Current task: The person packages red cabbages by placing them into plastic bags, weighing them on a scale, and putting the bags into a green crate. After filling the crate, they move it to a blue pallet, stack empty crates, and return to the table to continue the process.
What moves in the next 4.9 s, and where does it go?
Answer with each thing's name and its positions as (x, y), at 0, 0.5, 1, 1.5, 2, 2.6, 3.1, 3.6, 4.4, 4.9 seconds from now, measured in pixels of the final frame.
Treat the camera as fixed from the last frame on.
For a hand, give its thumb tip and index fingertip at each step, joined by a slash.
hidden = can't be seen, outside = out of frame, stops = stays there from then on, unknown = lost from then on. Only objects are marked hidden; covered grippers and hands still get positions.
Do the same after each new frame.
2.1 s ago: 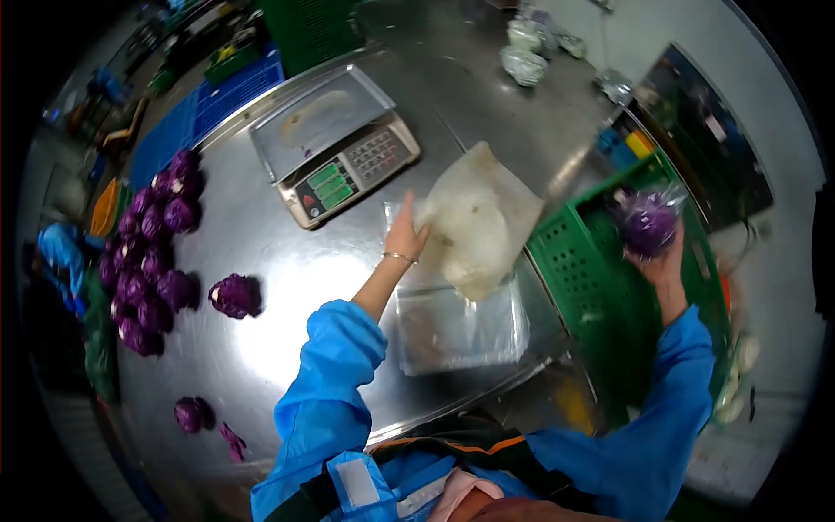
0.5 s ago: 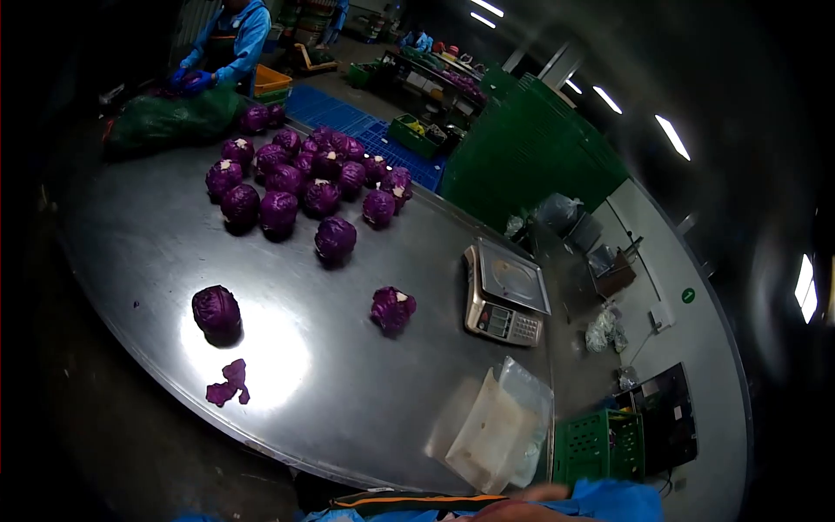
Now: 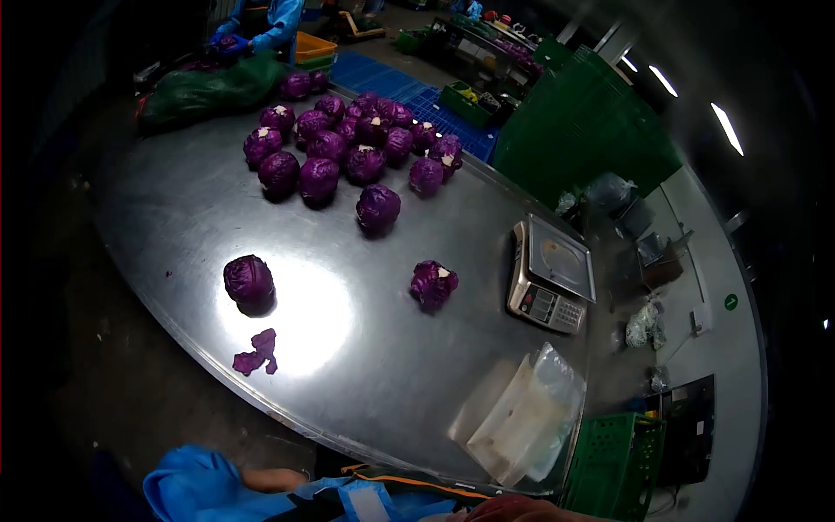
left hand: (319, 475)/(317, 470) (323, 487)/(321, 481) (355, 484)/(354, 477) (345, 477)/(344, 467) (334, 475)/(332, 461) (306, 474)/(306, 458) (301, 475)/(300, 458) (306, 478)/(307, 463) outside (418, 480)/(446, 459)
right hand: (504, 436)/(494, 449) (509, 428)/(498, 439) (507, 425)/(496, 435) (504, 426)/(492, 434) (504, 430)/(492, 436) (500, 436)/(488, 440) (503, 456)/(493, 459) (507, 492)/(497, 494) (511, 500)/(505, 500) (456, 441)/(461, 423)

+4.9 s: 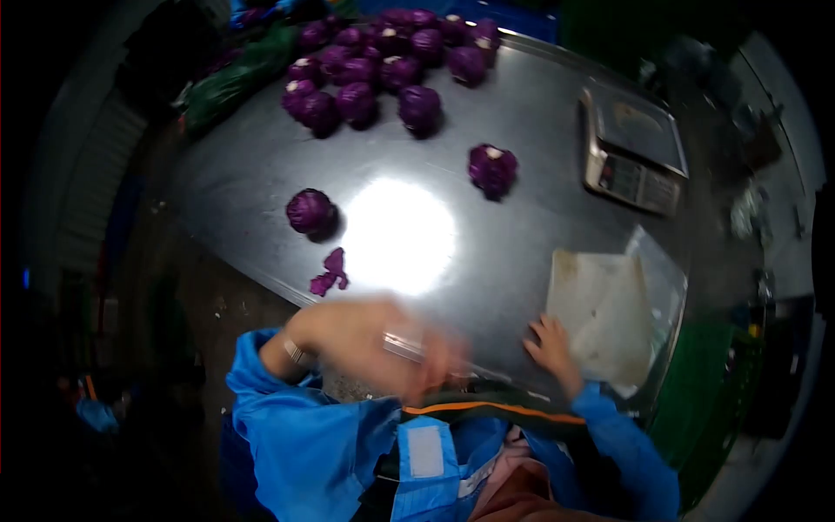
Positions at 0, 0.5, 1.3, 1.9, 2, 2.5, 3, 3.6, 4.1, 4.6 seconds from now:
red cabbage: (420, 108) (420, 108) (360, 111) (341, 87) stops
red cabbage: (311, 211) (333, 206) (336, 230) stops
red cabbage: (357, 103) (357, 103) (336, 140) (308, 201) stops
red cabbage: (318, 111) (318, 111) (376, 99) (381, 249) stops
red cabbage: (299, 98) (299, 98) (329, 107) (344, 181) stops
red cabbage: hidden (299, 69) (299, 69) (306, 74) (308, 84) (302, 155) stops
red cabbage: hidden (294, 35) (294, 35) (294, 35) (294, 35) (310, 100) (339, 110) (340, 133) stops
red cabbage: hidden hidden hidden (353, 45) (353, 45) (353, 45) (353, 45) (355, 43) (359, 83) (382, 125)
red cabbage: hidden hidden (324, 55) (324, 55) (324, 55) (324, 55) (374, 72) (425, 167) stops
red cabbage: hidden hidden (378, 52) (378, 52) (378, 52) (378, 52) (378, 52) (378, 52) (395, 66) (398, 63)
red cabbage: hidden hidden (358, 37) (393, 52) (390, 59) (411, 89) (436, 102) (481, 189) stops
red cabbage: hidden hidden hidden hidden hidden hidden (386, 34) (416, 42) (446, 60) (474, 99)
red cabbage: hidden hidden hidden hidden hidden (387, 49) (387, 49) (387, 49) (428, 89) (478, 154)
red cabbage: hidden (399, 46) (421, 98) (464, 233) stops
left hand: (374, 374)/(394, 352) (306, 174)/(295, 159) (296, 101)/(298, 96) (300, 70)/(298, 71) (300, 81)/(300, 80) (298, 64)/(297, 69) (352, 75)/(362, 75) (359, 41)/(344, 36) (356, 74)/(356, 64) (374, 59)/(374, 62)
right hand: (528, 342)/(534, 320) (405, 119)/(407, 103) (361, 92)/(358, 84) (379, 40)/(387, 33) (375, 50)/(380, 37) (409, 17)/(419, 12) (417, 67)/(419, 63) (411, 45)/(419, 28) (436, 61)/(447, 45) (508, 52)/(518, 55)

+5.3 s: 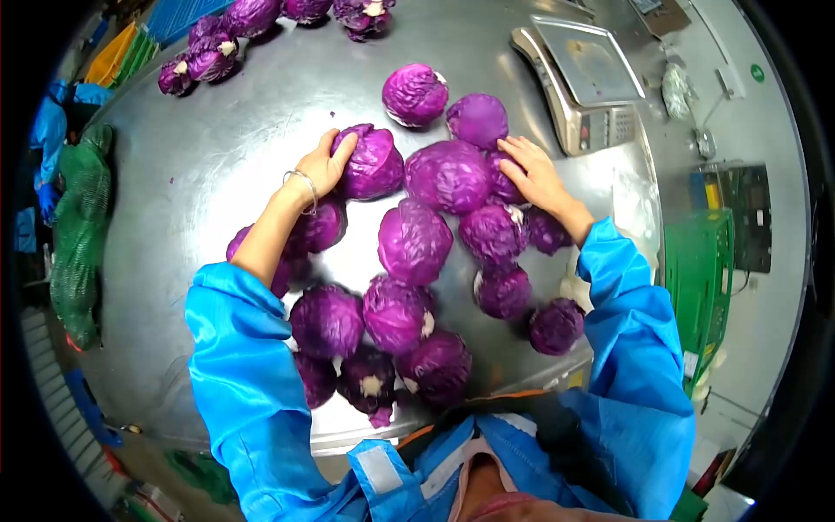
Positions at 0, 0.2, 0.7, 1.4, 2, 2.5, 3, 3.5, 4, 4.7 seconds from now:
stained translucent plastic sheet: (583, 290) (583, 290) (583, 290) (608, 271) (601, 284) (613, 296) (669, 334) (654, 348) (611, 329) (593, 320)
clear plastic bag: hidden hidden hidden hidden hidden hidden (639, 242) (651, 252) (641, 251) (617, 244)
red cabbage: (556, 326) (556, 326) (545, 314) (676, 201) (619, 266) (642, 277) (676, 340) (669, 360) (634, 303) (614, 291)
red cabbage: (506, 176) (525, 180) stops
left hand: (349, 141)/(332, 135) (362, 224)/(348, 186) (533, 422)/(538, 397) (599, 306)/(583, 301) (582, 296)/(574, 289) (639, 293)/(639, 270) (622, 291)/(631, 277) (634, 282)/(635, 280) (626, 294)/(627, 289) (608, 293)/(592, 284)
right hand: (511, 163)/(509, 138) (619, 245)/(618, 230) (547, 346)/(581, 299) (698, 230)/(696, 192) (643, 257)/(643, 236) (644, 271)/(629, 259) (690, 317)/(670, 317) (684, 336)/(666, 335) (637, 304)/(648, 283) (624, 284)/(621, 293)

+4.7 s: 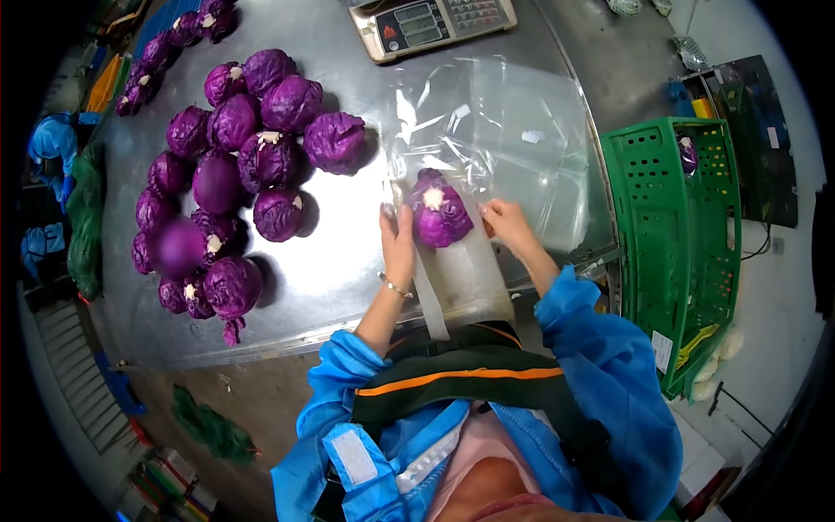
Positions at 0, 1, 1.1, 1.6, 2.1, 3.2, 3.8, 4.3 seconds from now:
stained translucent plastic sheet: (457, 261) (451, 243) (448, 243) (452, 183) (551, 167) (548, 173) stops
clear plastic bag: (437, 146) (438, 194) (436, 200) (425, 208) (420, 225) (404, 249) (420, 223) (411, 292)
red cabbage: (440, 213) (438, 202) (435, 209) (405, 210) (418, 224) (394, 241) (403, 237) (412, 293)
left hand: (404, 211)/(395, 202) (405, 268)/(402, 263) (405, 283)/(404, 279) (335, 205)/(336, 212) (385, 270)/(379, 269) (345, 284)/(358, 294) (340, 251)/(354, 249) (371, 275)/(374, 276)
right hand: (480, 206)/(482, 220) (488, 262)/(489, 257) (488, 273)/(489, 269) (515, 206)/(511, 203) (605, 355)/(599, 346) (664, 373)/(665, 364) (500, 168)/(497, 170) (452, 278)/(451, 270)

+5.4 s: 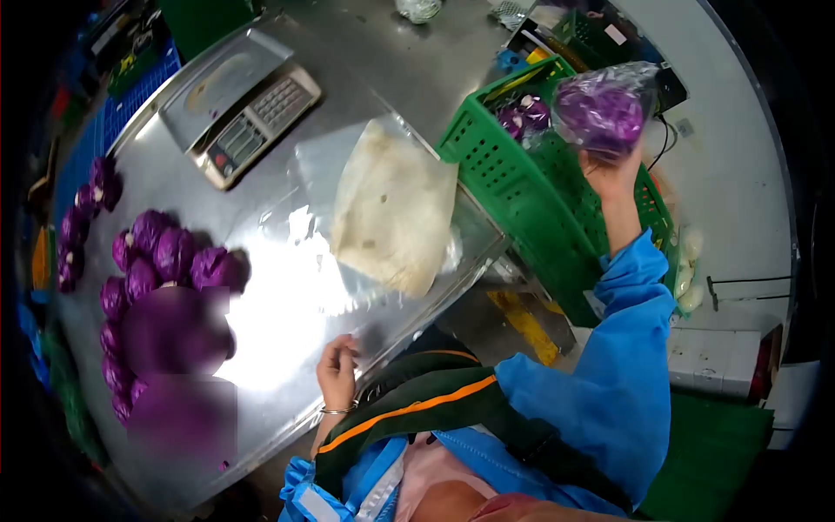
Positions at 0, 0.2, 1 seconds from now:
stained translucent plastic sheet: (393, 209) (393, 209) (340, 272)
clear plastic bag: (603, 110) (582, 116) hidden
red cabbage: (603, 117) (582, 122) hidden
left hand: (346, 350)/(350, 339) (345, 274)/(324, 250) (341, 346)/(300, 333)
right hand: (636, 130)/(601, 116) (614, 123)/(583, 116) (513, 140)/(506, 144)

